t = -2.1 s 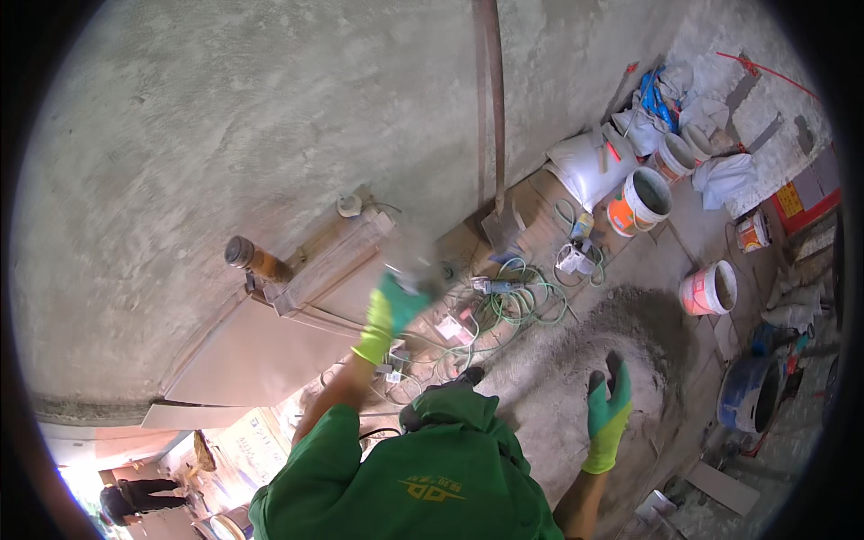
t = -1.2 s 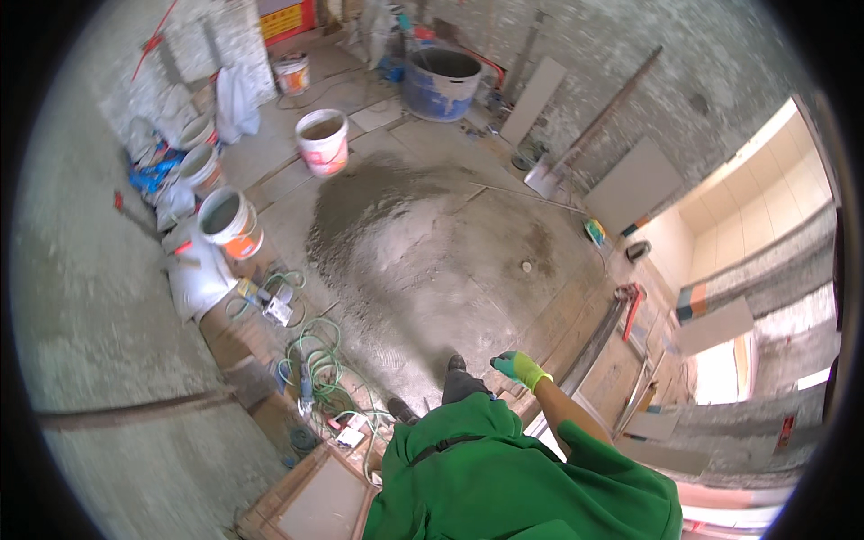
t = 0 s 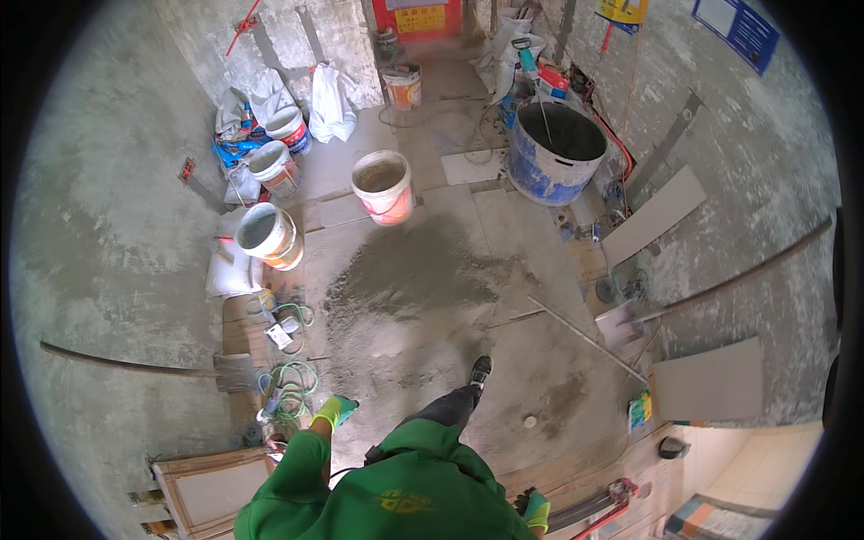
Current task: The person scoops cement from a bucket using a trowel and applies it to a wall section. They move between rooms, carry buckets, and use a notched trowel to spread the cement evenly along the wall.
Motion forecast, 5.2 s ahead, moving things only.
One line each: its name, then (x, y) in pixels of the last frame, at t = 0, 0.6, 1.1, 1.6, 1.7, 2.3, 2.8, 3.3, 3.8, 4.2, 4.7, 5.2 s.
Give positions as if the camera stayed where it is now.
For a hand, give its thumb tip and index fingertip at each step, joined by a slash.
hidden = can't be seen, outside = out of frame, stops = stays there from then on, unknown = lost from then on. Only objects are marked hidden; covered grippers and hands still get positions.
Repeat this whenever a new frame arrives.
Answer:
notched trowel with red handle: (397, 76) (397, 76) (397, 76) (397, 76) (397, 76) (393, 77) (392, 64) (393, 74) (389, 59) (396, 69) stops
long flat mortar trowel: hidden hidden hidden hidden hidden hidden (392, 76) (396, 86) (409, 67) (436, 89) (423, 75) (422, 49)
left hand: (358, 406)/(354, 410) (433, 288)/(437, 287) (436, 267)/(438, 273) (403, 151)/(401, 157) (399, 120)/(397, 126) (400, 93)/(397, 99) (395, 81)/(394, 89) (401, 91)/(403, 92) (391, 80)/(395, 80) (406, 87)/(406, 92) (408, 78)/(406, 83) (405, 86)/(405, 85)
right hand: (531, 488)/(525, 490) (594, 344)/(590, 348) (574, 169)/(570, 174) (529, 136)/(528, 142) (519, 126)/(517, 132) (469, 86)/(467, 91) (437, 73)/(436, 79) (400, 90)/(396, 93) (429, 76)/(431, 80) (456, 98)/(460, 101) (441, 86)/(442, 90) (442, 56)/(442, 56)

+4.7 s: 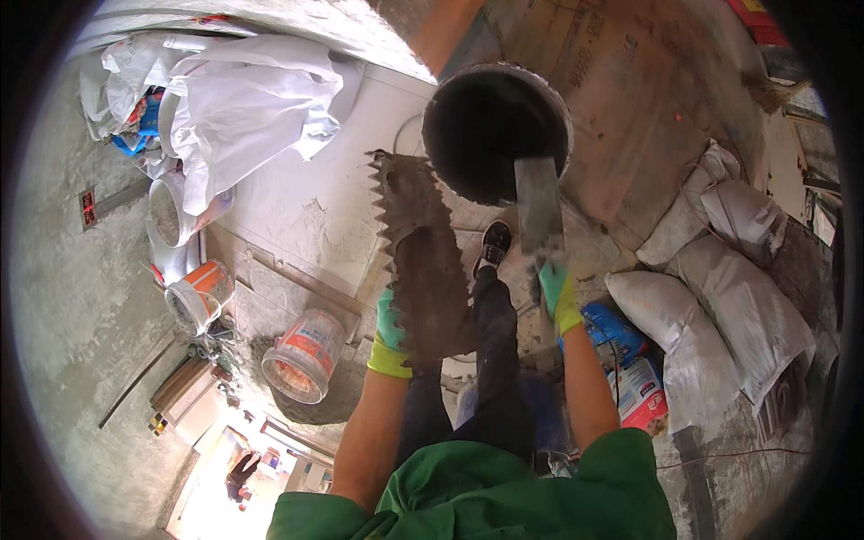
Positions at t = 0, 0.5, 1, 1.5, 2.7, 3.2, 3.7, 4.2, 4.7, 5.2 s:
notched trowel with red handle: (421, 256) (454, 223) (468, 227) (442, 253) (388, 285) (376, 314) (399, 244) (387, 231) (413, 229) (413, 229)
long flat mortar trowel: (539, 213) (534, 331) (518, 285) (542, 183) (546, 161) (570, 274) (509, 218) (537, 181) (561, 218) (533, 305)
left hand: (430, 291)/(434, 265) (436, 246)/(447, 231) (461, 283)/(467, 256) (413, 266)/(453, 249) (415, 302)/(405, 301) (397, 321)/(395, 317) (404, 260)/(406, 256) (409, 229)/(416, 229) (401, 128)/(432, 131) (393, 116)/(407, 123)
right hand: (542, 263)/(532, 271) (542, 374)/(549, 369) (533, 326)/(544, 328) (547, 237)/(547, 237) (569, 223)/(568, 233) (597, 309)/(586, 320) (558, 303)/(564, 299) (589, 220)/(594, 212) (585, 289)/(579, 288) (527, 330)/(521, 336)

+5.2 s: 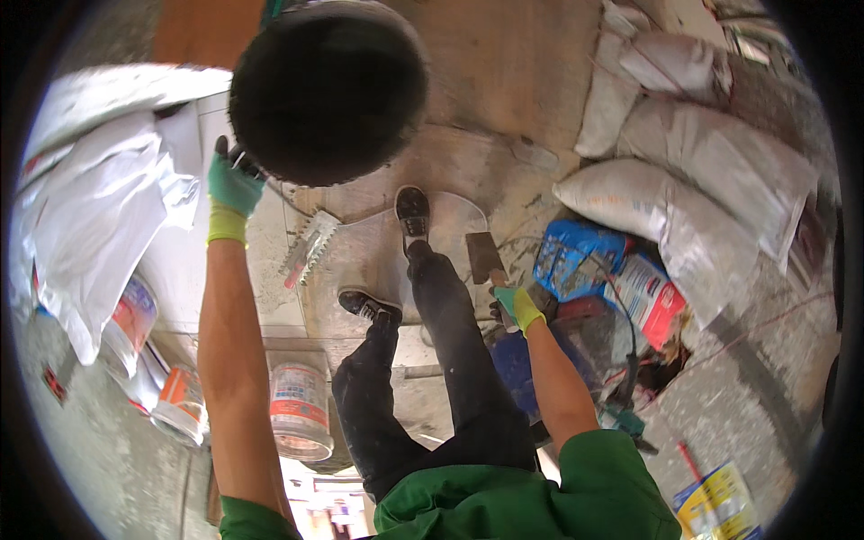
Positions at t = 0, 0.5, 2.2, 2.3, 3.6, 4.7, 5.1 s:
white and orange cement bucket: (329, 94) (339, 89) (317, 101) (315, 101) hidden outside hidden
left hand: (225, 141)/(245, 139) (236, 142)/(254, 135) (251, 207)/(257, 198) (264, 216)/(270, 207) unknown
right hand: (494, 287)/(490, 296) (448, 359)/(448, 358) (431, 223)/(421, 210) (397, 207)/(391, 193) outside (691, 24)/(687, 13) (697, 3)/outside

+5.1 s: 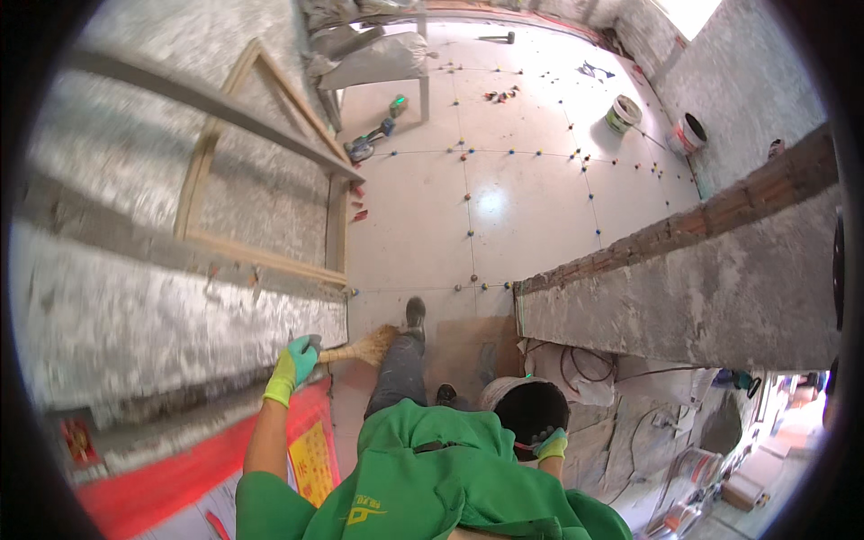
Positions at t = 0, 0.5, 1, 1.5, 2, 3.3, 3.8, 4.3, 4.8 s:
white and orange cement bucket: (527, 414) (507, 367) (501, 273) (538, 196) (579, 141) (537, 16) (463, 3) (421, 18) (415, 31)
left hand: (311, 350)/(313, 348) (325, 119)/(323, 121) (388, 40)/(383, 43) (432, 27)/(433, 30) (459, 12)/(457, 16) outside/(547, 1) outside (423, 2)/(423, 6) (410, 19)/(412, 24)
right hand: (558, 428)/(551, 428) (535, 395)/(526, 390) (530, 295)/(523, 289) (569, 204)/(562, 195) (604, 138)/(599, 132) outside outside (614, 16)/(616, 18) (597, 16)/(598, 18)

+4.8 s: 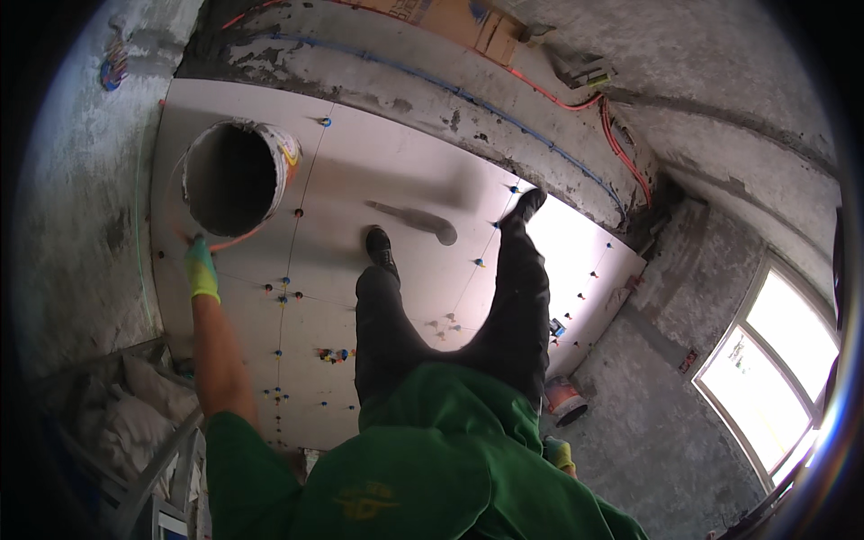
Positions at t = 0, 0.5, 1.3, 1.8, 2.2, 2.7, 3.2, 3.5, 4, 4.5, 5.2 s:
flattened printed cardboard box: (432, 16) (432, 16) (432, 16) (445, 9) outside (406, 5) (411, 134) (477, 246) (508, 428) (532, 466) (484, 488)
wooden-handled brush: (536, 31) (536, 31) (534, 29) (596, 87) (592, 105) (621, 165) (670, 117) (672, 60) (565, 82) (511, 182) (323, 455)
flat trowel with yellow-green handle: (585, 70) (585, 70) (585, 70) (585, 70) (578, 80) (583, 127) (615, 83) (602, 31) (417, 76) (375, 187) (272, 430)
left hand: (199, 235)/(208, 237) (205, 313)/(210, 315) (415, 56)/(418, 59) (422, 28)/(420, 37) (417, 16)/(419, 19) (392, 69)/(392, 68) (468, 190)/(453, 174) (536, 233)/(514, 233) (544, 387)/(532, 372) (554, 419)/(542, 411) (514, 449)/(510, 447)
right hand: (548, 436)/(538, 443) (600, 212)/(602, 230) (541, 37)/(542, 44) (606, 79)/(609, 81) (582, 89)/(589, 89) (596, 137)/(602, 145) (625, 89)/(632, 95) (605, 35)/(613, 37) (462, 53)/(464, 52) (377, 185)/(389, 173) (248, 457)/(263, 447)

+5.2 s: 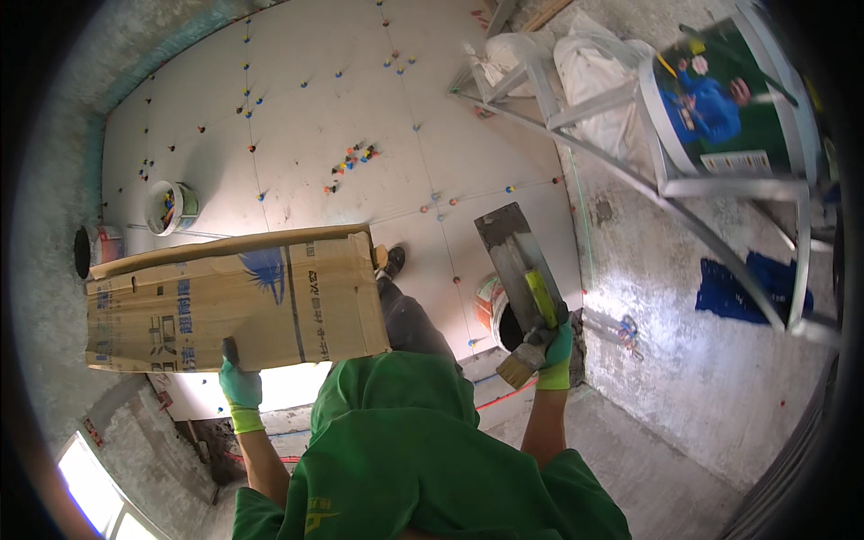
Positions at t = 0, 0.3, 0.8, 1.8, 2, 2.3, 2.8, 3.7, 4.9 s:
flattened printed cardboard box: (236, 304) (225, 262) (212, 134) outside outside outside outside outside outside
wooden-handled brush: (522, 362) (528, 297) (521, 238) hidden hidden hidden hidden hidden hidden
flat trowel with yellow-green handle: (521, 267) (515, 196) (502, 170) (449, 136) (456, 87) (470, 52) (462, 4) outside outside
left hand: (243, 352)/(232, 336) (210, 313)/(220, 299) (200, 171)/(217, 168) outside outside outside outside outside outside
right hand: (566, 310)/(548, 302) (567, 232)/(544, 225) (530, 177)/(519, 186) (444, 104)/(442, 113) (461, 75)/(459, 84) (473, 39)/(472, 48) outside outside outside

